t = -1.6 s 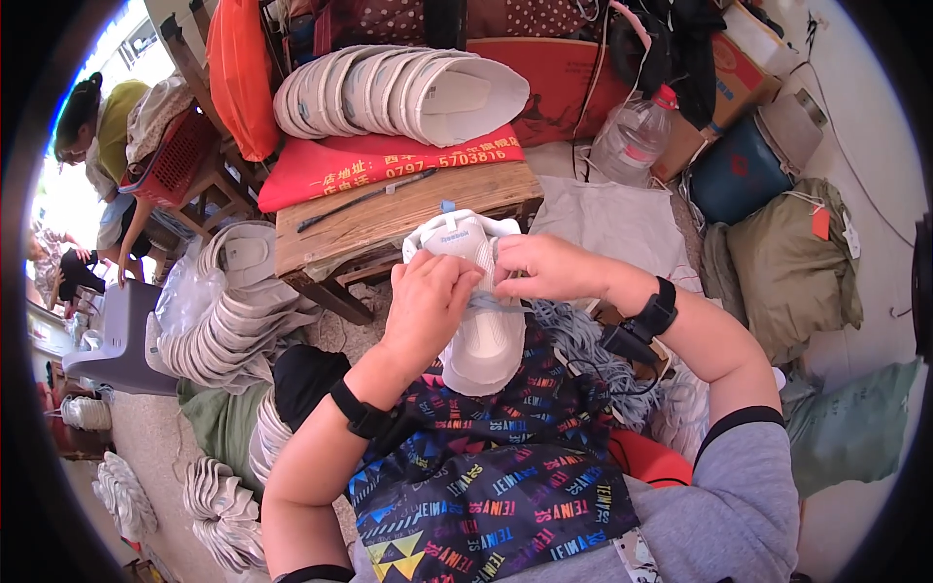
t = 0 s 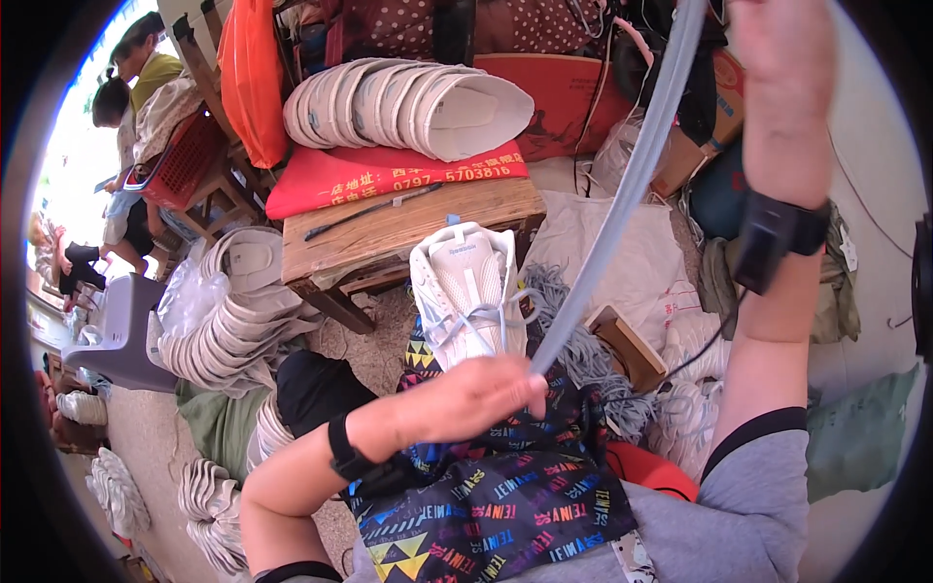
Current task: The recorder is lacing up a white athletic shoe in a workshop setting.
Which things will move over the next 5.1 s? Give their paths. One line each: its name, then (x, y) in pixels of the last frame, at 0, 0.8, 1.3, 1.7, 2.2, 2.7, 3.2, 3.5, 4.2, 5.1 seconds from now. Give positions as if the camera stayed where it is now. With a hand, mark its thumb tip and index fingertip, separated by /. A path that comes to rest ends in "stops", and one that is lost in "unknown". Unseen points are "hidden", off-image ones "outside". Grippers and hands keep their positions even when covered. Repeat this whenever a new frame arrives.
light blue shoelace: (547, 350) (455, 309) (457, 307) (469, 300) (442, 284) (473, 300) (478, 306) stops
left hand: (542, 379)/(543, 393) (436, 326)/(423, 313) (427, 324)/(415, 313) (398, 229)/(410, 273) (328, 101)/(373, 142) (217, 234)/(225, 231) (149, 352)/(149, 356) (202, 319)/(208, 318) (436, 316)/(446, 331) (434, 311)/(436, 287)

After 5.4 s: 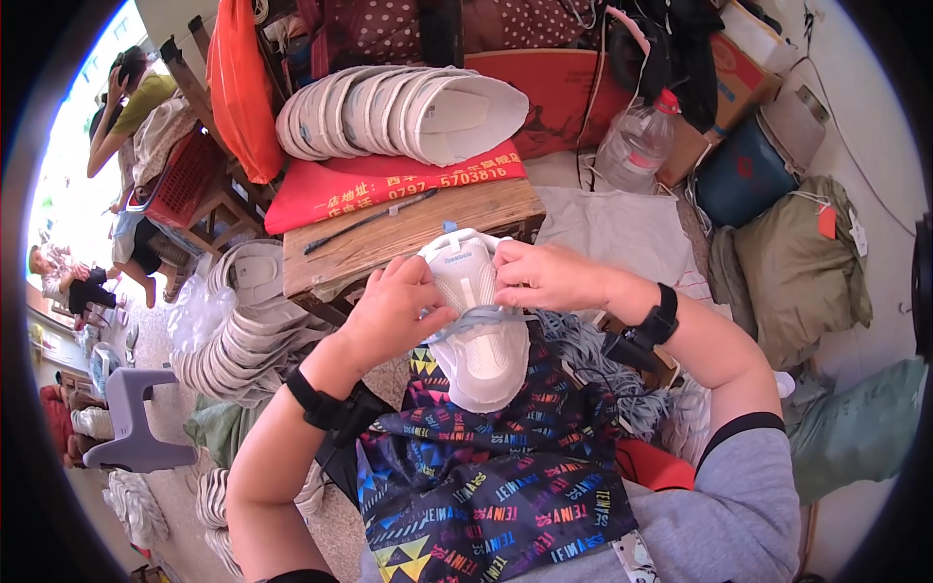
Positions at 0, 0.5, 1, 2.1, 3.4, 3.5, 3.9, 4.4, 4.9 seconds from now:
white athletic shoe upper: (475, 319) (472, 329) (472, 329) (464, 331) (447, 324) (458, 343) (472, 319) stops
light blue shoelace: (475, 318) (465, 318) (523, 280) (460, 320) (467, 258) (486, 261) (456, 311) (474, 303) (471, 307)
left hand: (440, 320)/(435, 309) (441, 226)/(438, 230) (508, 275)/(515, 299) (460, 220)/(491, 246) (446, 182)/(478, 202) (454, 200)/(489, 223) (328, 205)/(358, 200) (200, 325)/(204, 308) (222, 304)/(226, 286)
right hand: (504, 303)/(506, 295) (463, 271)/(464, 286) unknown

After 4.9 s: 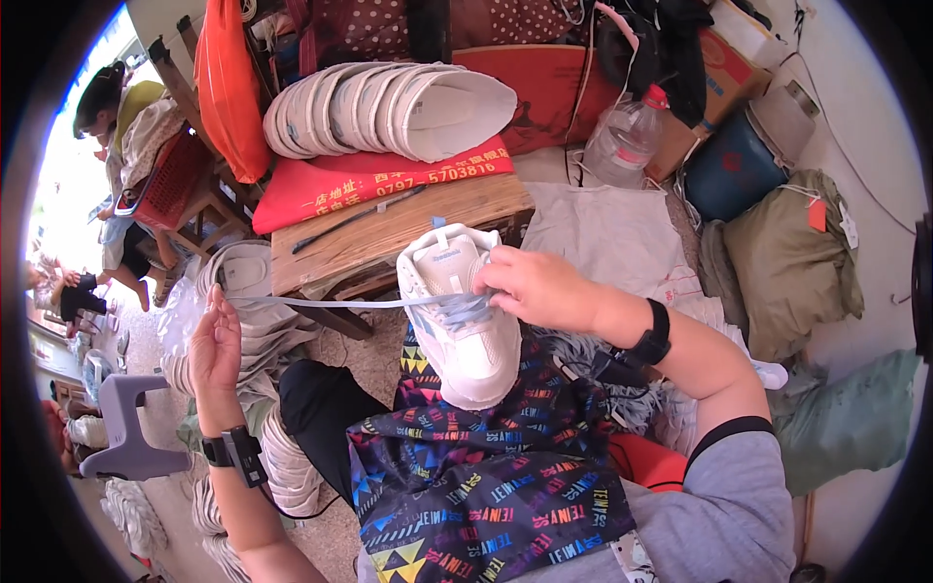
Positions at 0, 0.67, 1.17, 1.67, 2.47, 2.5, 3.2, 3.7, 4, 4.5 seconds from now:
left hand: (210, 308)/(213, 290) (153, 337)/(152, 319) (178, 334)/(178, 321) (395, 305)/(407, 310) (422, 312)/(420, 328) (424, 312)/(420, 326) (423, 304)/(423, 284) (432, 301)/(425, 298) (449, 311)/(448, 308) (366, 311)/(376, 293)
right hand: (495, 297)/(483, 289) (521, 289)/(511, 275) (737, 183)/(730, 175) (529, 271)/(520, 268) (502, 290)/(508, 292) (502, 288)/(507, 290) (511, 291)/(498, 274) (485, 281)/(491, 281) (466, 281)/(469, 286) (475, 269)/(473, 260)

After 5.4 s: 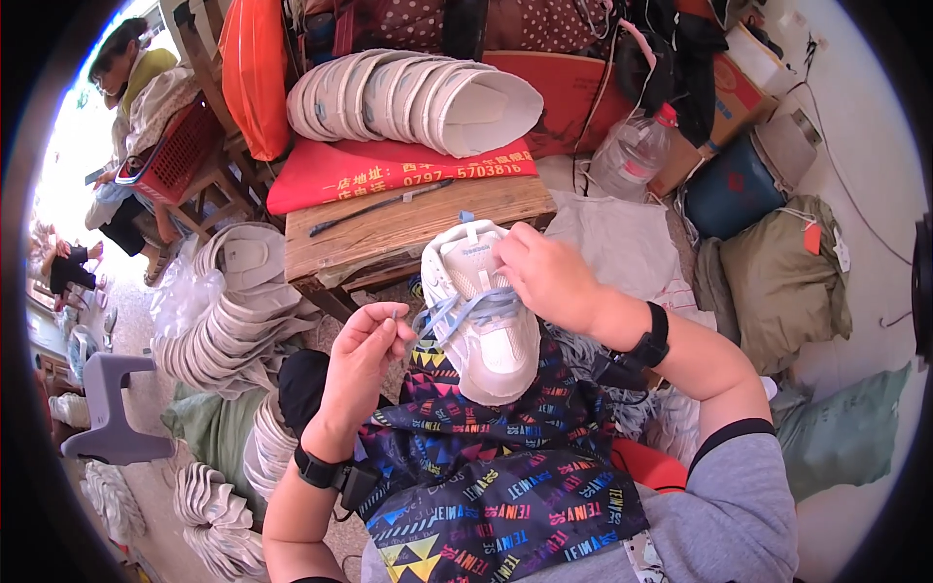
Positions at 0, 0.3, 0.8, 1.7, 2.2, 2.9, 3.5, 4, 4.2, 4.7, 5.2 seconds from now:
light blue shoelace: (477, 305) (464, 308) (453, 313) (488, 301) (491, 304) (482, 303) (484, 297) (481, 301) (478, 303) (485, 301) (488, 298)
left hand: (391, 320)/(405, 310) (418, 333)/(431, 325) (436, 319)/(436, 309) (464, 293)/(460, 284) (470, 289)/(466, 283) (459, 278)/(457, 275) (359, 265)/(350, 265) (427, 337)/(426, 303) (431, 322)/(419, 292) (426, 301)/(425, 293) (439, 301)/(433, 287)
right hand: (510, 269)/(508, 259) (493, 274)/(493, 265) (474, 280)/(462, 264) (509, 290)/(512, 284) (499, 286)/(504, 275) (505, 286)/(508, 279) (543, 249)/(550, 246) (658, 172)/(645, 179) (556, 231)/(556, 227) (527, 269)/(525, 252) (581, 244)/(589, 229)

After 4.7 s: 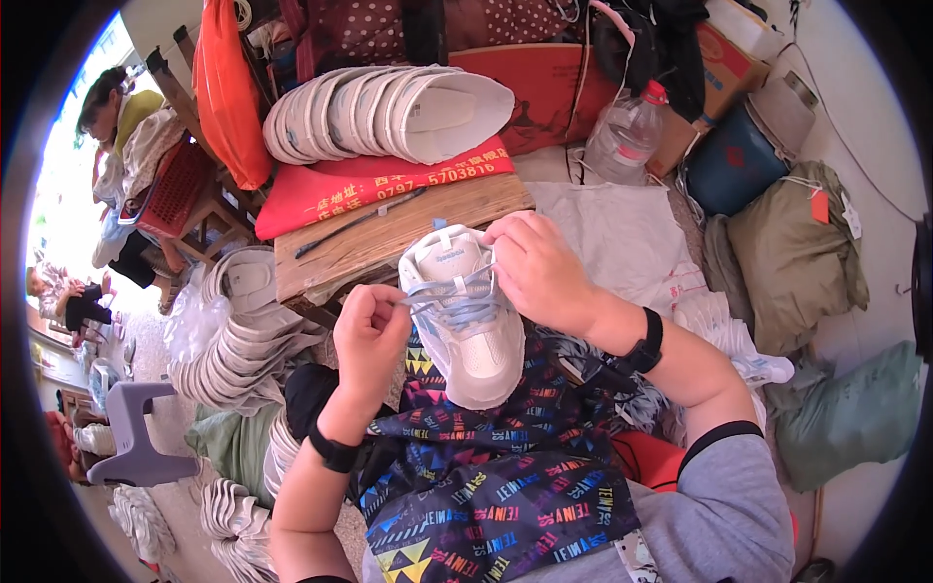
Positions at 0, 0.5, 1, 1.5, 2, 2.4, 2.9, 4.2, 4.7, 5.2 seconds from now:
left hand: (408, 311)/(405, 303) (421, 310)/(413, 296) (383, 287)/(375, 283) (298, 306)/(292, 303) (425, 311)/(414, 297) (435, 302)/(419, 309) (351, 325)/(360, 340) (376, 299)/(382, 278) (423, 310)/(422, 310) (420, 310)/(418, 320)
right hand: (503, 270)/(498, 253) (559, 239)/(565, 222) (509, 298)/(511, 285) (497, 272)/(490, 259) (482, 294)/(486, 286) (473, 283)/(483, 278) (509, 282)/(509, 279) (514, 280)/(512, 271) (537, 267)/(530, 249) (525, 269)/(517, 257)

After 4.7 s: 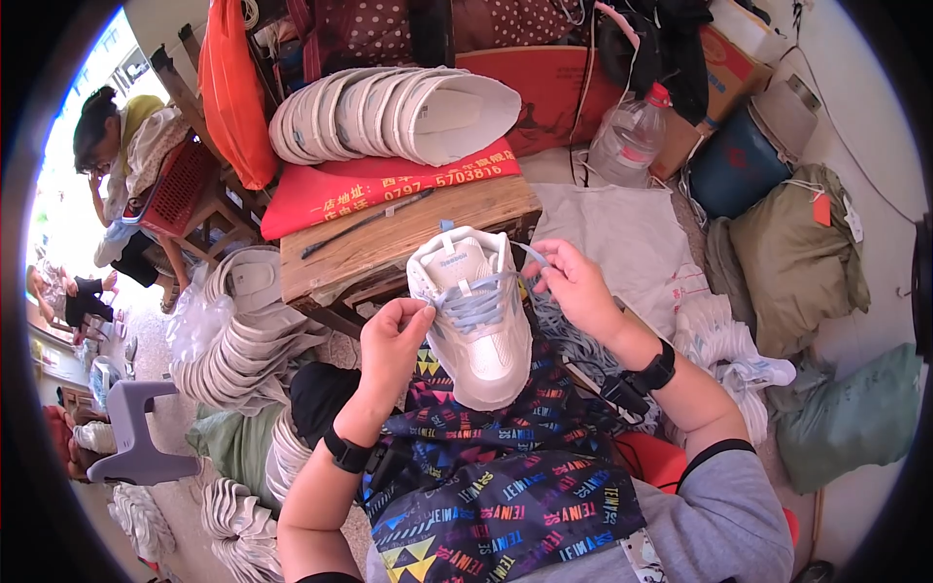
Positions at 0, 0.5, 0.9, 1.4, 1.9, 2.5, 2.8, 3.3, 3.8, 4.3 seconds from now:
left hand: (428, 311)/(427, 311) (425, 311)/(423, 321) (427, 299)/(416, 283) (439, 299)/(431, 296) (464, 218)/(468, 230) (484, 279)/(486, 269) (425, 204)/(443, 216) (262, 276)/(270, 273) (430, 305)/(417, 284) (317, 304)/(318, 303)
right hand: (541, 269)/(534, 251) (529, 270)/(522, 259) (521, 275)/(520, 263) (523, 267)/(522, 267) (514, 285)/(519, 287) (499, 282)/(511, 299) (470, 287)/(453, 283) (579, 170)/(567, 173) (611, 167)/(599, 168) (671, 151)/(658, 147)

